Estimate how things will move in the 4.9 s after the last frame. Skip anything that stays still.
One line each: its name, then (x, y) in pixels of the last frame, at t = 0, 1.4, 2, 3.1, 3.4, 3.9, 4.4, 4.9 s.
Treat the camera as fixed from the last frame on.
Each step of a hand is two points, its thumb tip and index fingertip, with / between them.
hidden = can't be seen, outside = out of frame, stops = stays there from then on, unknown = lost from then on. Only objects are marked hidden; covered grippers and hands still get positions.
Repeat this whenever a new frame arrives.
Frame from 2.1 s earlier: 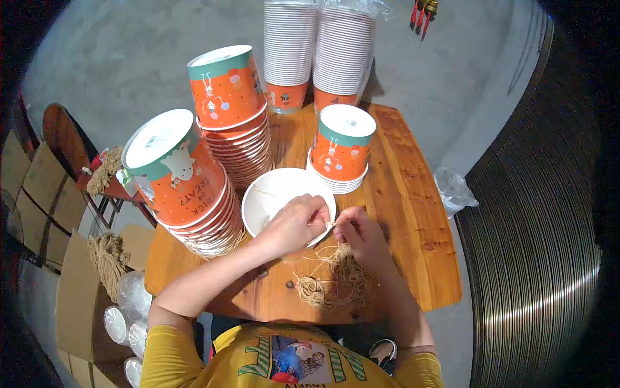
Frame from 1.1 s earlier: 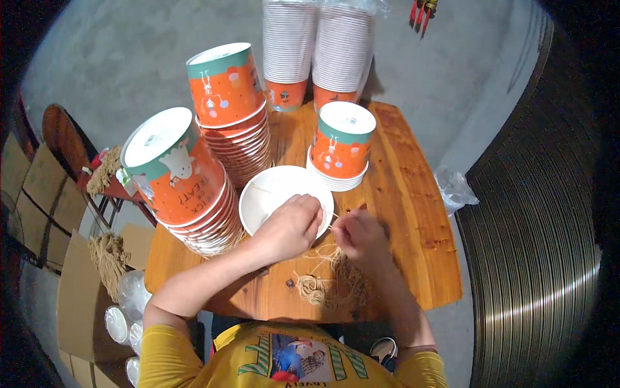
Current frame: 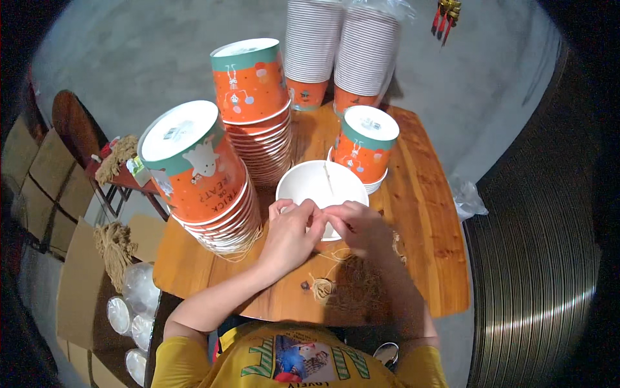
orange paper bucket with teal band: (323, 202) (293, 262) (156, 109) (195, 159) stops
orange paper bucket with teal band: (365, 145) (365, 145) (365, 145) (361, 144) (364, 142) (371, 138) (407, 99) (317, 187)
left hand: (326, 219)/(315, 222) (292, 230)/(302, 220) outside (207, 353)/(204, 350) (310, 213)/(316, 210) (342, 197)/(342, 178) (379, 142)/(378, 127) (328, 208)/(327, 200)
right hand: (331, 218)/(330, 211) (360, 240)/(351, 232) (249, 116)/(235, 127) (372, 138)/(376, 132) (378, 127)/(383, 124) (393, 119)/(397, 116) (458, 136)/(462, 134) (336, 256)/(338, 251)

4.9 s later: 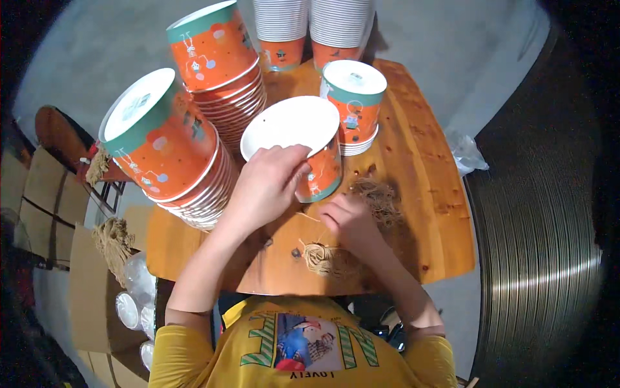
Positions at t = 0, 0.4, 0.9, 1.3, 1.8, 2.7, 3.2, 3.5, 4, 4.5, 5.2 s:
piece of tan twine: (312, 217) (304, 218) (451, 160) (332, 179) (323, 187) (322, 176) (321, 177) (319, 176) (322, 173) stops
left hand: (305, 167)/(304, 158) (296, 189)/(302, 177) (308, 184)/(311, 168) (329, 195)/(338, 161) (317, 188)/(314, 181) (309, 181)/(313, 162) (306, 180)/(314, 160) (308, 181)/(315, 161) (311, 180)/(316, 161) (311, 174)/(313, 159) (313, 152)/(309, 156)
right hand: (326, 219)/(327, 214) (316, 217)/(319, 214) (525, 42)/(510, 55) (334, 178)/(331, 180) (323, 192)/(325, 191) (324, 185)/(331, 186) (324, 185)/(331, 186) (322, 180)/(329, 182) (326, 176)/(330, 180) stops

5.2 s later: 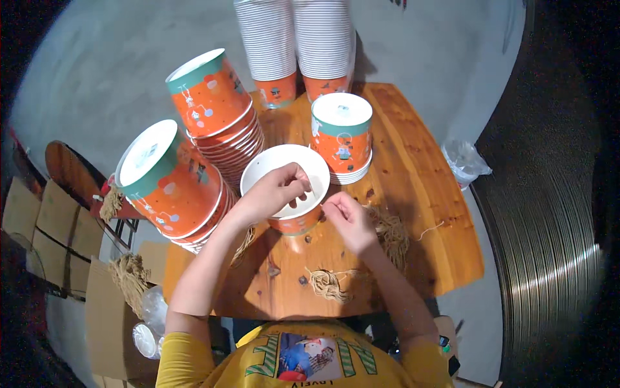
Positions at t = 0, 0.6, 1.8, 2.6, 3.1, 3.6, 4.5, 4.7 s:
orange paper bucket with teal band: (287, 189) (287, 190) (290, 190) (294, 195) (297, 196) stops
piece of tan twine: (318, 201) (319, 188) (338, 179) (336, 178) (343, 182) (357, 199) (347, 198) (347, 197)
left hand: (308, 184)/(305, 189) (313, 192)/(316, 185) (332, 198)/(331, 202) (338, 204)/(338, 206) (344, 205)/(341, 205) (343, 205)/(341, 208) (343, 201)/(341, 200) (342, 201)/(341, 200)
right hand: (323, 206)/(324, 206) (318, 196)/(316, 196) (373, 122)/(360, 117) (339, 129)/(330, 125) (350, 136)/(341, 133) (369, 153)/(366, 149) (351, 204)/(353, 206) (348, 209)/(349, 210)

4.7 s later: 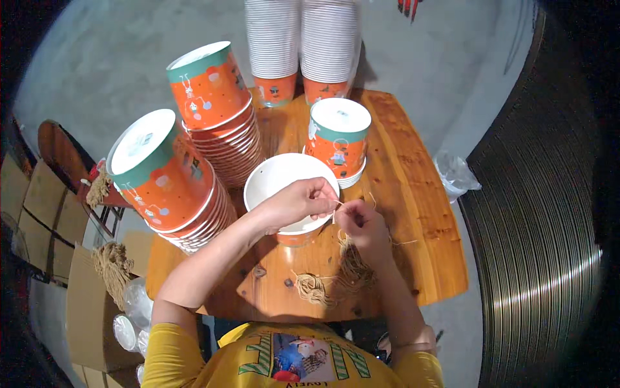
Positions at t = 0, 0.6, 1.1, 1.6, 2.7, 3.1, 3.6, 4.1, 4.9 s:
piece of tan twine: (340, 204) (341, 204) (338, 211) (335, 207) (336, 198) (332, 200) (339, 208) (356, 205) (344, 220)
left hand: (335, 207)/(333, 206) (335, 207)/(334, 206) (332, 206)/(334, 204) (327, 210)/(332, 200) (331, 203)/(334, 195) (324, 200)/(329, 193) (316, 200)/(319, 194) (345, 201)/(344, 195) (289, 250)/(288, 249)
right hand: (339, 215)/(340, 217) (340, 215)/(342, 218) (333, 218)/(332, 217) (342, 210)/(339, 211) (337, 203)/(338, 207) (342, 199)/(340, 204) (356, 210)/(354, 214) (362, 205)/(363, 212) (389, 191)/(386, 200)

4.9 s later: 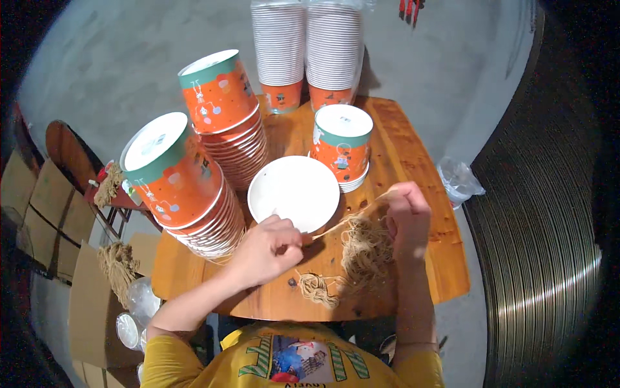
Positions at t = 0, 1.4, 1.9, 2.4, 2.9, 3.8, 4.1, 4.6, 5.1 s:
piece of tan twine: (347, 219) (337, 254) (311, 265) (303, 273) (295, 270) (299, 280) (298, 273) (293, 270) (315, 263)
left hand: (294, 248)/(292, 247) (337, 252)/(339, 249) (305, 278)/(313, 285) (285, 294)/(295, 305) (288, 283)/(287, 262) (289, 305)/(298, 312) (284, 298)/(292, 285) (287, 280)/(300, 281) (294, 281)/(302, 285)
right hand: (390, 191)/(387, 200) (342, 252)/(332, 252) (322, 258)/(316, 258) (313, 254)/(307, 256) (299, 264)/(291, 262) (311, 262)/(304, 258) (306, 263)/(300, 262) (303, 266)/(296, 264) (344, 245)/(341, 240)

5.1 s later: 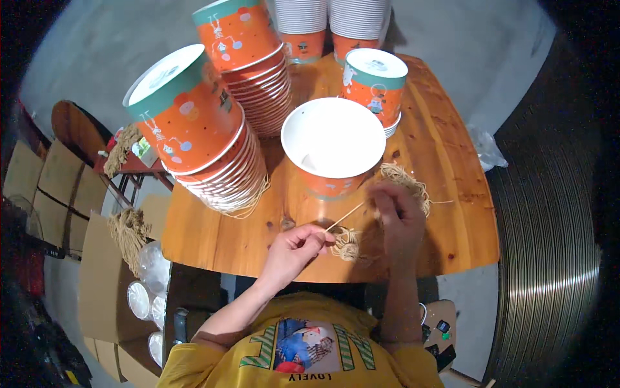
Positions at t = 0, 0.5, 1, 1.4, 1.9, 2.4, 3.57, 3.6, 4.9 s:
piece of tan twine: (346, 215) (373, 205) (361, 215) (360, 212) (359, 218) (366, 214) (367, 203) (370, 200) (359, 176)
left hand: (321, 236)/(329, 241) (342, 220)/(332, 223) (350, 217)/(345, 214) (351, 217)/(349, 211) (355, 212)/(346, 222) (371, 222)/(366, 200) (352, 208)/(350, 199) (351, 201)/(349, 189) (345, 183)/(355, 162)
right hand: (379, 194)/(376, 189) (407, 197)/(403, 192) (425, 205)/(429, 191) (365, 215)/(366, 213) (368, 216)/(370, 216) (370, 214)/(371, 216) (369, 209)/(372, 211) (371, 204)/(375, 206) (359, 174)/(365, 174)

